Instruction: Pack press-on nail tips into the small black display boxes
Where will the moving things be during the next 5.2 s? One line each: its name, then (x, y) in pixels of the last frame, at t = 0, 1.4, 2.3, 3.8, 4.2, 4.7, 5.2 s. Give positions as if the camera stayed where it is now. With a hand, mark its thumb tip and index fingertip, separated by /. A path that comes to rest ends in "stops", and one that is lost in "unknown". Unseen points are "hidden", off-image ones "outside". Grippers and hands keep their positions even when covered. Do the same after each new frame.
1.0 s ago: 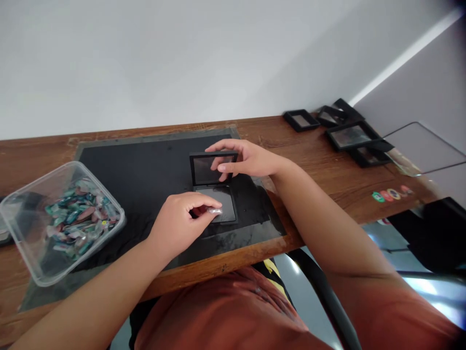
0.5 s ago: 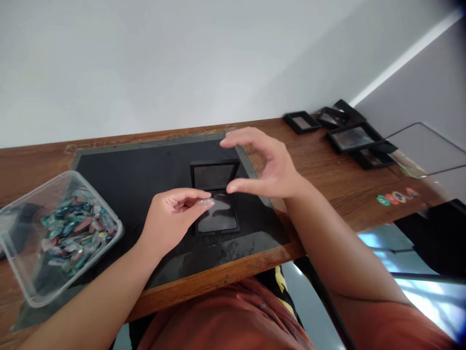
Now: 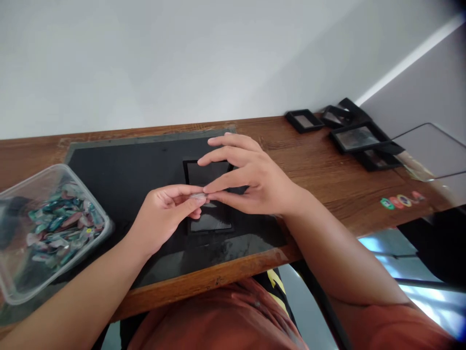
left hand: (210, 196)/(208, 190) (213, 202)/(210, 198) (208, 199)/(204, 190) (193, 197)/(193, 191) (199, 199)/(196, 189) (196, 196)/(194, 185) (192, 187)/(187, 179)
right hand: (210, 198)/(206, 193) (211, 198)/(213, 201) (216, 190)/(216, 193) (223, 191)/(225, 196) (223, 189)/(225, 195) (234, 180)/(229, 188) (238, 179)/(237, 189)

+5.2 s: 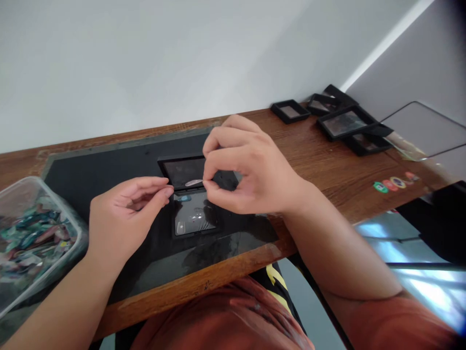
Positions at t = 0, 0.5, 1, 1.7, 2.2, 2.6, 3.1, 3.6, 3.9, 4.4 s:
strip of decorated press-on nail tips: (183, 197) (185, 199) (186, 198) (185, 201) (184, 206) (187, 203) (187, 205) (190, 203) (189, 198) (196, 199)
left hand: (172, 189)/(167, 182) (173, 189)/(165, 173) (170, 189)/(167, 168) (178, 203)/(158, 163) (176, 206)/(153, 166) (172, 203)/(149, 167) (182, 211)/(157, 165) (182, 207)/(162, 168) (181, 203)/(178, 186) (184, 197)/(183, 198)
right hand: (214, 176)/(215, 187) (213, 197)/(218, 200) (206, 199)/(206, 202) (194, 203)/(179, 202) (184, 215)/(174, 207) (184, 215)/(179, 204) (191, 197)/(183, 202) (190, 206)/(186, 203) (205, 196)/(197, 192) (212, 197)/(205, 196)

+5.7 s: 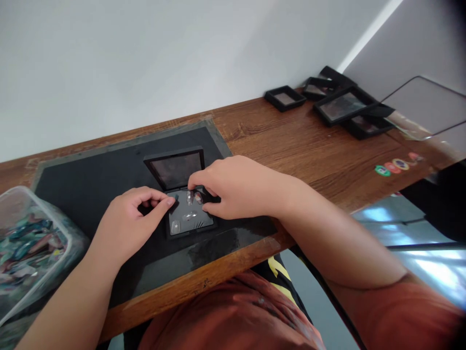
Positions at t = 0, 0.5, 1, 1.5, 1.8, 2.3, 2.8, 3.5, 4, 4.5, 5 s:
strip of decorated press-on nail tips: (188, 197) (188, 197) (181, 204) (181, 207) (181, 208) (179, 203) (179, 202) (182, 198) (183, 200) (187, 199) (190, 199)
left hand: (172, 199)/(168, 204) (174, 203)/(168, 200) (180, 232)/(174, 221) (182, 226)/(176, 228) (180, 218)/(171, 226) (177, 209)/(167, 221) (164, 200)/(166, 210) (168, 198)/(166, 221) (171, 204)/(171, 216) (167, 200)/(164, 198) (171, 204)/(172, 198)
right hand: (208, 200)/(195, 192) (206, 202)/(193, 193) (197, 209)/(189, 214) (196, 211)/(193, 217) (193, 213)/(199, 216) (187, 206)/(193, 209) (189, 194)/(186, 198) (175, 209)/(171, 198) (176, 208)/(170, 200) (186, 206)/(185, 200) (213, 197)/(211, 193)

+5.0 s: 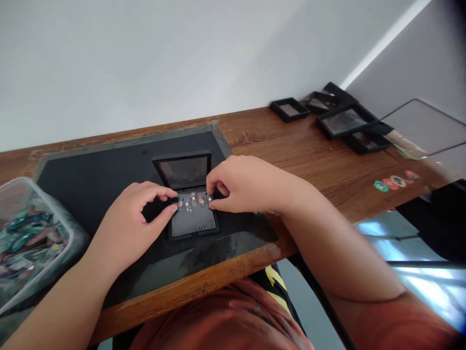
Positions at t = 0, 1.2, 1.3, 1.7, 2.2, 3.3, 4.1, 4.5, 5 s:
left hand: (174, 204)/(176, 198) (183, 209)/(180, 191) (183, 208)/(180, 189) (181, 208)/(174, 180) (177, 205)/(171, 188) (185, 212)/(178, 202) (191, 211)/(184, 196) (193, 209)/(186, 200) (188, 210)/(179, 194)
right hand: (217, 200)/(215, 197) (192, 207)/(182, 207) (192, 208)/(180, 207) (193, 208)/(181, 213) (213, 195)/(210, 193) (215, 198)/(212, 194) (211, 201)/(206, 194) stops

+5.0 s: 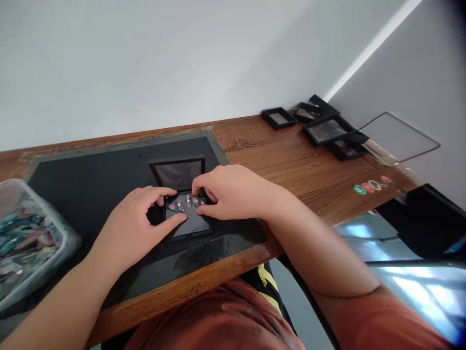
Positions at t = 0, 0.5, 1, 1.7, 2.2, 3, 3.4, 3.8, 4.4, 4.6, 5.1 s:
left hand: (183, 212)/(175, 196) (174, 211)/(168, 202) (171, 203)/(172, 200) (179, 211)/(175, 201) (165, 204)/(162, 194) (179, 216)/(172, 191) (179, 212)/(170, 186) (177, 209)/(165, 182) (179, 210)/(168, 188) (179, 211)/(169, 190) (178, 214)/(169, 189)

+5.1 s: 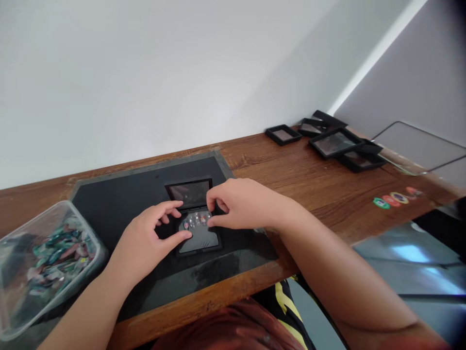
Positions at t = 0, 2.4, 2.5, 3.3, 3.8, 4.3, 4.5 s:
strip of decorated press-on nail tips: hidden hidden (189, 218) (197, 220) stops
right hand: (211, 222)/(216, 213) (194, 202)/(195, 193) (197, 212)/(187, 196) (197, 227)/(185, 226) (189, 234)/(191, 224) (190, 229)/(191, 225) (190, 227)/(194, 221)

